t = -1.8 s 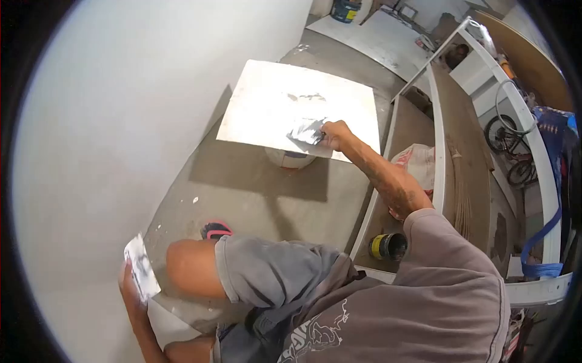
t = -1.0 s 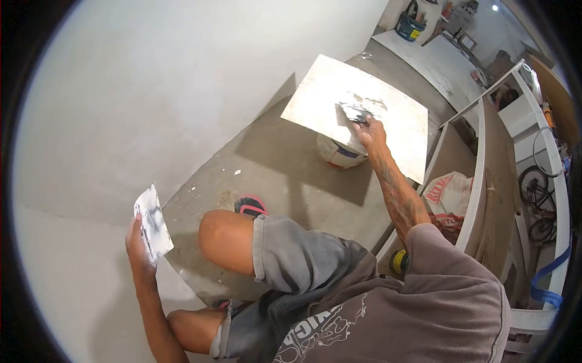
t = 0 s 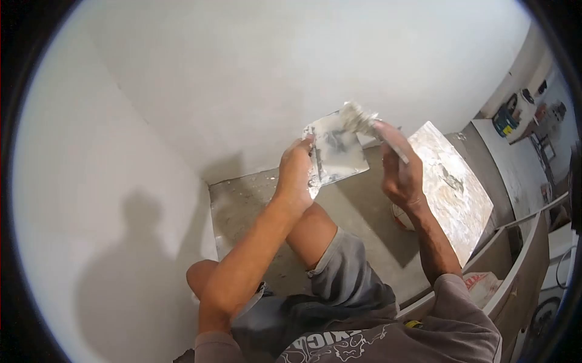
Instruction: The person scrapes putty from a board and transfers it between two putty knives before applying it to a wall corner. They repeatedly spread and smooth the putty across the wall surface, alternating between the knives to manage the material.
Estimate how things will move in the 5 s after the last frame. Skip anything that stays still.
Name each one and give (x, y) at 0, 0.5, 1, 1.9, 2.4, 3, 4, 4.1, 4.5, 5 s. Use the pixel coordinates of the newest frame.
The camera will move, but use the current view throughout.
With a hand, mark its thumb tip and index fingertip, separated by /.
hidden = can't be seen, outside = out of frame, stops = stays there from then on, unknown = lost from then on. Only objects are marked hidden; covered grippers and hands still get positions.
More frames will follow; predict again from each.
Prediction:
wide putty knife with rounded grip: (336, 150) (276, 165) (224, 178) (217, 224) (214, 248) (204, 248) (209, 236) stops
dark steel putty knife: (380, 132) (303, 151) (299, 146) (249, 230) (242, 244) (222, 157) (193, 159) (192, 167) (196, 221) (198, 144)
left hand: (310, 135)/(323, 135) (243, 151)/(255, 146) (190, 177)/(200, 168) (195, 220)/(202, 212) (194, 243)/(200, 240) (184, 237)/(191, 235) (193, 230)/(199, 236) stops
right hand: (383, 150)/(376, 125) (325, 166)/(297, 154) (318, 156)/(299, 141) (280, 234)/(250, 231) (264, 246)/(254, 243) (225, 154)/(223, 154) (199, 166)/(194, 157) (199, 177)/(193, 166) (206, 230)/(195, 216) (200, 147)/(198, 143)

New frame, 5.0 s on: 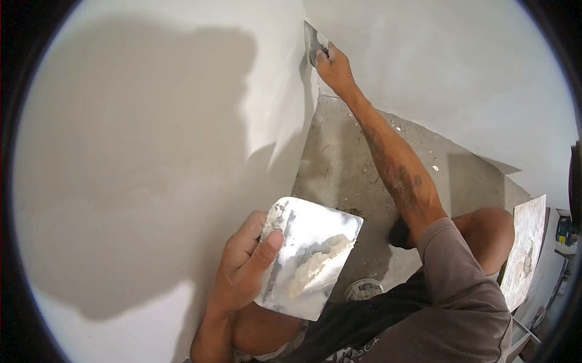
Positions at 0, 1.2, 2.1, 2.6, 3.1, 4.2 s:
wide putty knife with rounded grip: (308, 258) (310, 261) (313, 263) (312, 266) stops
dark steel putty knife: (316, 45) (309, 90) (287, 87) (294, 121) (253, 128) (275, 147)
left hand: (278, 231)/(286, 230) (281, 237)/(286, 237) (284, 239)/(291, 235) (285, 240)/(292, 236) (288, 242)/(296, 236) (292, 246)/(296, 244)
right hand: (319, 51)/(317, 44) (311, 87)/(310, 83) (293, 105)/(291, 87) (301, 149)/(299, 126) (257, 156)/(257, 125) (285, 165)/(287, 145)

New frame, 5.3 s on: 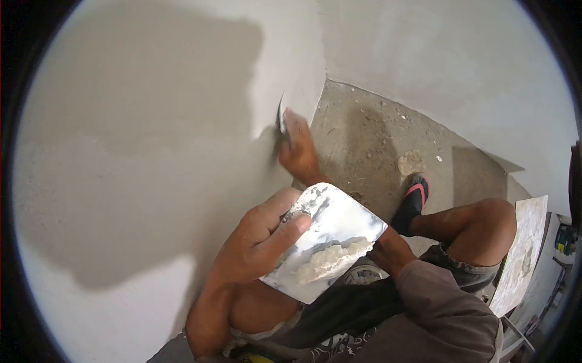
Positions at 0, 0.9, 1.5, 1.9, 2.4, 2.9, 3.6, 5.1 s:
dark steel putty knife: (284, 116) (281, 137) (299, 95) (293, 141) (296, 119) (316, 133) (308, 115) (280, 155)
right hand: (286, 139)/(287, 112) (286, 153)/(284, 130) (303, 110)/(303, 96) (302, 157)/(300, 142) (295, 132)/(297, 121) (315, 136)/(314, 133) (311, 126)/(310, 121) (294, 176)/(292, 154)

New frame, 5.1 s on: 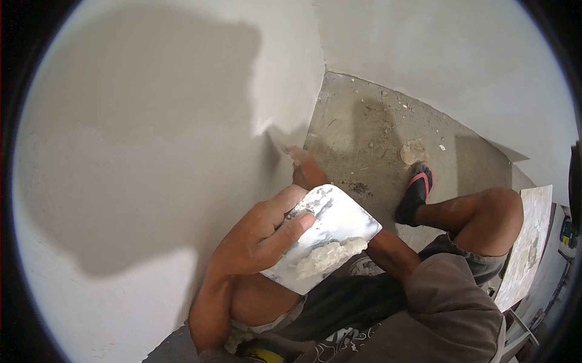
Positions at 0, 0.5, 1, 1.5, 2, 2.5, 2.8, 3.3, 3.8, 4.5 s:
wide putty knife with rounded grip: (320, 238) (322, 239) (318, 234) (290, 179) (295, 164) (293, 172) (305, 175) (301, 165) (303, 156) (305, 160)
dark steel putty knife: (280, 145) (308, 91) (279, 151) (357, 146) (330, 195) (395, 143) (352, 45) (322, 32) (314, 29) (327, 55)
left hand: (309, 217)/(309, 214) (311, 218)/(313, 216) (305, 212)/(305, 209) (273, 149)/(280, 152) (281, 136)/(290, 140) (270, 143)/(280, 146) (280, 141)/(281, 149) (278, 143)/(278, 151) (284, 132)/(282, 147) (282, 135)/(282, 145)
right hand: (295, 165)/(292, 143) (310, 104)/(309, 92) (284, 177)/(286, 153) (381, 164)/(358, 135) (368, 226)/(325, 196) (410, 149)/(395, 135) (356, 51)/(355, 55) (328, 40)/(326, 33) (318, 43)/(316, 26) (330, 69)/(327, 49)

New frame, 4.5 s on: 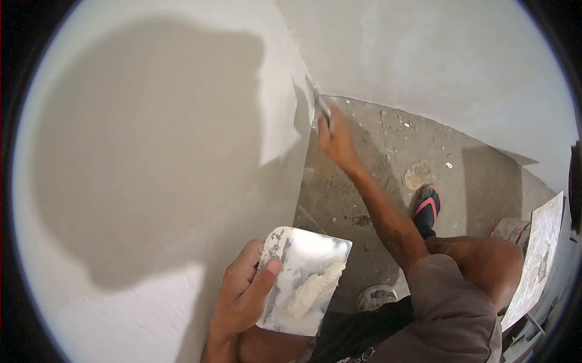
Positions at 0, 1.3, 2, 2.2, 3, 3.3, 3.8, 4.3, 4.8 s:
dark steel putty knife: (319, 101) (310, 69) (268, 152) (285, 173) (272, 150) (321, 126) (314, 78) (302, 87) (322, 130)
left hand: (275, 259)/(278, 259) (278, 260)/(280, 259) (285, 265)/(283, 265) (282, 267)/(283, 265) (287, 266)/(284, 265) (281, 268)/(282, 265) (282, 265)/(279, 266) (288, 265)/(279, 267) (284, 269)/(283, 267)
right hand: (325, 118)/(319, 94) (317, 82)/(314, 66) (285, 172)/(273, 141) (299, 182)/(285, 162) (289, 165)/(277, 138) (320, 140)/(321, 124) (320, 89)/(317, 77) (306, 102)/(306, 80) (323, 140)/(319, 122)

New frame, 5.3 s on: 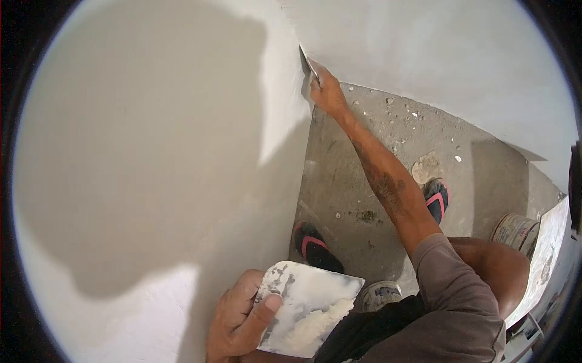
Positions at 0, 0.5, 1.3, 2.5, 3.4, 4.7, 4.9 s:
wide putty knife with rounded grip: (306, 308) (314, 311) (313, 308) (319, 310) (319, 318) (310, 332) (309, 336)
dark steel putty knife: (308, 65) (296, 152) (296, 91) (294, 118) (288, 66) (262, 126) (266, 201)
left hand: (278, 294)/(274, 288) (281, 295)/(284, 287) (286, 297)/(280, 288) (298, 300)/(286, 292) (290, 306)/(289, 293) (294, 321)/(298, 304) (295, 326)/(300, 307)
right hand: (314, 79)/(310, 59) (305, 170)/(297, 146) (305, 110)/(300, 83) (302, 136)/(299, 110) (299, 87)/(293, 60) (280, 152)/(265, 121) (289, 207)/(268, 187)

